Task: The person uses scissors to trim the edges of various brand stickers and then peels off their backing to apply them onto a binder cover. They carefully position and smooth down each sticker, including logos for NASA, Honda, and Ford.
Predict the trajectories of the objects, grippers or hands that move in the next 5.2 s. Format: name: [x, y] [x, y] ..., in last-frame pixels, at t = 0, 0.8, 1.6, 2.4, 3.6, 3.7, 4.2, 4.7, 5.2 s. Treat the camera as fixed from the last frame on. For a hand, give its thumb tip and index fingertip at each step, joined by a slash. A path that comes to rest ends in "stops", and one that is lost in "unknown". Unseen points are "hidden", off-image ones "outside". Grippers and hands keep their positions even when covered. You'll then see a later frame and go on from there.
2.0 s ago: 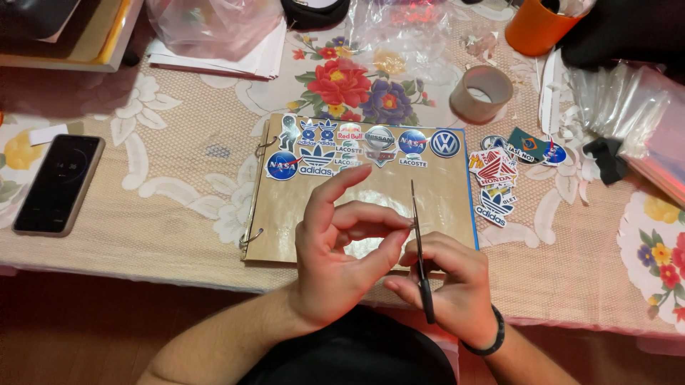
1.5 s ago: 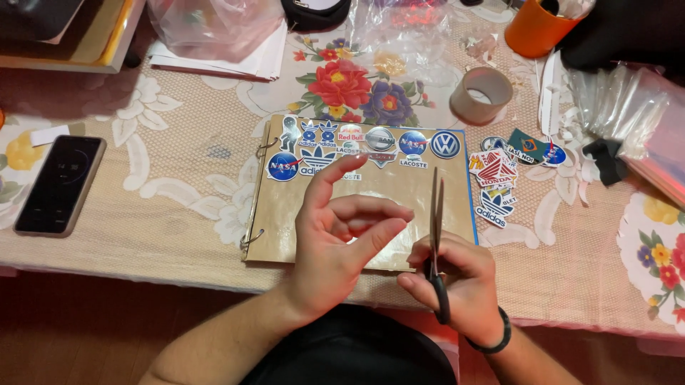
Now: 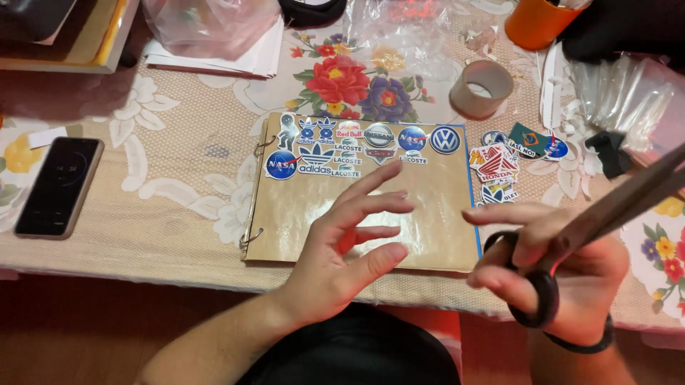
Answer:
black-handled scissors: [567, 241] [497, 196] [473, 211] [476, 233] [433, 292] [452, 281] [478, 223] [479, 216] [460, 230]
small piece of clear tape: [408, 199] [419, 212] [424, 254] [415, 234] [410, 240] [417, 240] [414, 232] [404, 215] [409, 221]
left hand: [405, 251]/[411, 207] [400, 228]/[404, 209] [401, 238]/[420, 272] [403, 229]/[406, 231] [403, 235]/[398, 238] [395, 239]/[395, 221] [407, 230]/[408, 229] [400, 213]/[401, 212] [401, 218]/[404, 214]
right hand: [480, 277]/[524, 270] [438, 223]/[483, 228] [435, 243]/[463, 234] [428, 250]/[457, 251] [437, 281]/[432, 267] [441, 264]/[438, 258] [423, 245]/[447, 248] [424, 231]/[453, 232] [419, 232]/[437, 241]

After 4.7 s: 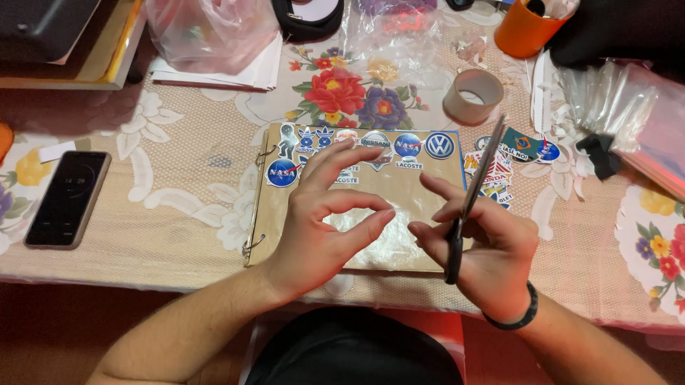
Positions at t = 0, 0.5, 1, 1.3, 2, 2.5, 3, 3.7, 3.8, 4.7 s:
black-handled scissors: [466, 212] [446, 226] [452, 204] [446, 245] [419, 271] [418, 271] [418, 271] [441, 288] [442, 288] [589, 216]
small piece of clear tape: [394, 212] [399, 219] [400, 217] [391, 205] [405, 207] [402, 206] [398, 209] [411, 224] [413, 226] hidden
left hand: [390, 210]/[391, 209] [392, 215]/[394, 212] [393, 218]/[398, 212] [383, 205]/[393, 200] [399, 210]/[405, 206] [396, 207]/[404, 205] [393, 210]/[401, 208] [393, 233]/[386, 163] [394, 237]/[390, 168] [361, 180]/[340, 100]
right hand: [414, 229]/[442, 228] [409, 229]/[426, 237] [409, 223]/[433, 225] [404, 281]/[424, 262] [384, 293]/[407, 284] [385, 301]/[405, 288] [388, 306]/[410, 295] [506, 334]/[453, 338] [502, 333]/[452, 332] [574, 248]/[608, 221]

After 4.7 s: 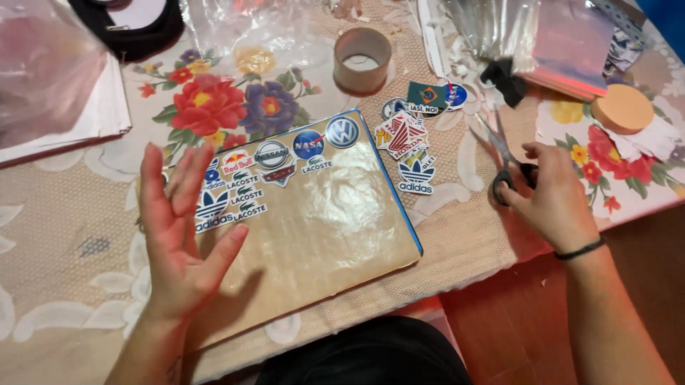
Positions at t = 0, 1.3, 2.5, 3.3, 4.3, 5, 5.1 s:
black-handled scissors: [506, 158] hidden [493, 153] stops
dark green sticker: [426, 95] [417, 90] [432, 55] [401, 69] stops
round blue NASA sticker: [455, 96] [455, 96] [455, 96] [440, 101] [440, 110] [439, 86] [434, 92]
left hand: [242, 228]/[158, 152] [232, 213]/[165, 165] [230, 211]/[160, 163] [230, 210]/[169, 162] [228, 210]/[164, 163] [226, 208]/[162, 158] [226, 207]/[160, 158]
right hand: [504, 189]/[527, 151] [415, 113]/[417, 85] [441, 64]/[441, 61] [442, 103]/[453, 100] [439, 115]/[449, 97] [458, 82]/[461, 81] [448, 92]/[451, 89]

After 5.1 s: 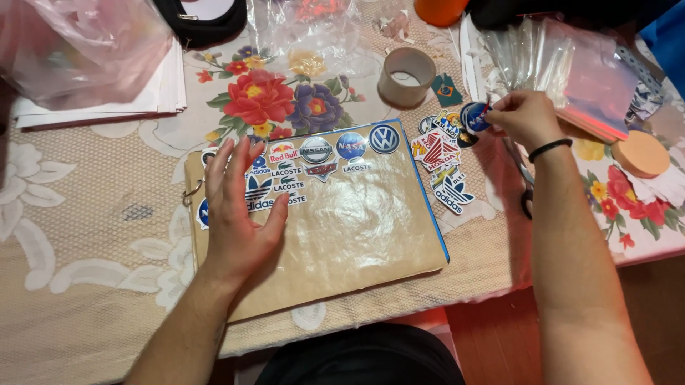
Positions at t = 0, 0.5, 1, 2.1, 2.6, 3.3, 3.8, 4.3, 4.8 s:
round blue NASA sticker: [476, 117] [445, 119] [440, 88] [457, 82] [375, 152] [339, 195] [339, 197] [336, 201] [329, 224]
round Volkswagen sticker: [428, 124] [429, 125] hidden [437, 84] stops
left hand: [285, 193]/[242, 139] [285, 194]/[242, 137] [280, 193]/[228, 135] [281, 192]/[228, 136] [279, 193]/[245, 137] [315, 222]/[334, 192] [313, 228]/[330, 193] [314, 227]/[337, 196] [312, 217]/[317, 216]
right hand: [487, 119]/[491, 117] [451, 122]/[461, 106] [445, 89]/[461, 83] [447, 98]/[466, 55] [404, 150]/[357, 124] [358, 214]/[340, 161] [357, 212]/[345, 168] [343, 199]/[344, 193] [342, 223]/[338, 216]

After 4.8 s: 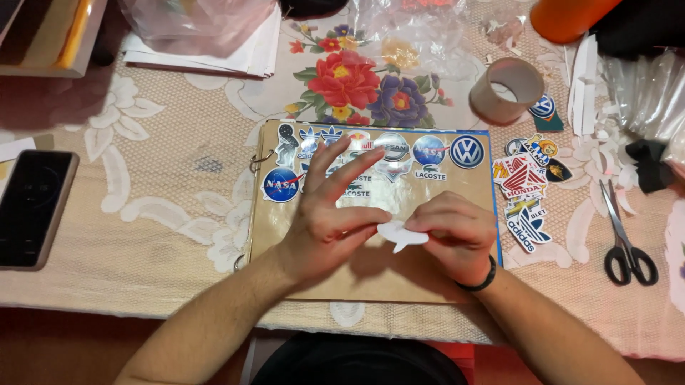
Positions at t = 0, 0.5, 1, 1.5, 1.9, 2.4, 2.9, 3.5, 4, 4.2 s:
round blue NASA sticker: [402, 234] [387, 226] [392, 200] stops
left hand: [382, 220]/[390, 221] [375, 216]/[368, 226] [345, 185]/[353, 175] [367, 219]/[369, 186] [367, 217]/[369, 190] [367, 219]/[371, 191] [369, 219]/[376, 202] [371, 220]/[376, 204] [370, 208]/[383, 165] [369, 208]/[381, 166]
right hand: [414, 235]/[410, 226] [406, 212]/[410, 206] [411, 199]/[416, 191] [408, 192]/[406, 187] [407, 189]/[404, 180] [404, 187]/[402, 178] [404, 187]/[401, 179] [386, 195]/[403, 181] [542, 152]/[545, 149] [505, 194]/[514, 166]

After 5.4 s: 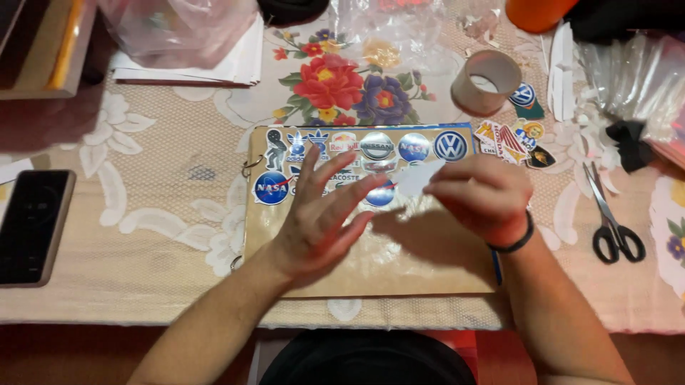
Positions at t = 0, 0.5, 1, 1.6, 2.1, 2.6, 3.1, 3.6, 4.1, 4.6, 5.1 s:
red Honda wing sticker: [420, 179] [382, 214] [385, 217] [457, 146] [419, 189] stops
red Honda wing sticker: [510, 142] [510, 142] [510, 142] [510, 142] [510, 142] [510, 142] [510, 142] [510, 142] [510, 142] [509, 139] [525, 110]
left hand: [372, 208]/[375, 179] [365, 213]/[376, 207] [370, 213]/[377, 209] [374, 205]/[362, 159] [364, 197]/[355, 152] [365, 195]/[355, 152] [364, 195]/[354, 152] [365, 199]/[358, 153] [352, 195]/[340, 141] [353, 195]/[337, 143] [350, 195]/[334, 144]
right hand: [436, 188]/[428, 192] [409, 226]/[394, 222] [408, 232]/[396, 225] [478, 148]/[483, 141] [422, 184]/[426, 176] [417, 187]/[426, 180] [424, 185]/[446, 154] [404, 200]/[428, 169] [495, 148]/[510, 126] [501, 146]/[516, 138] [516, 114]/[524, 113]

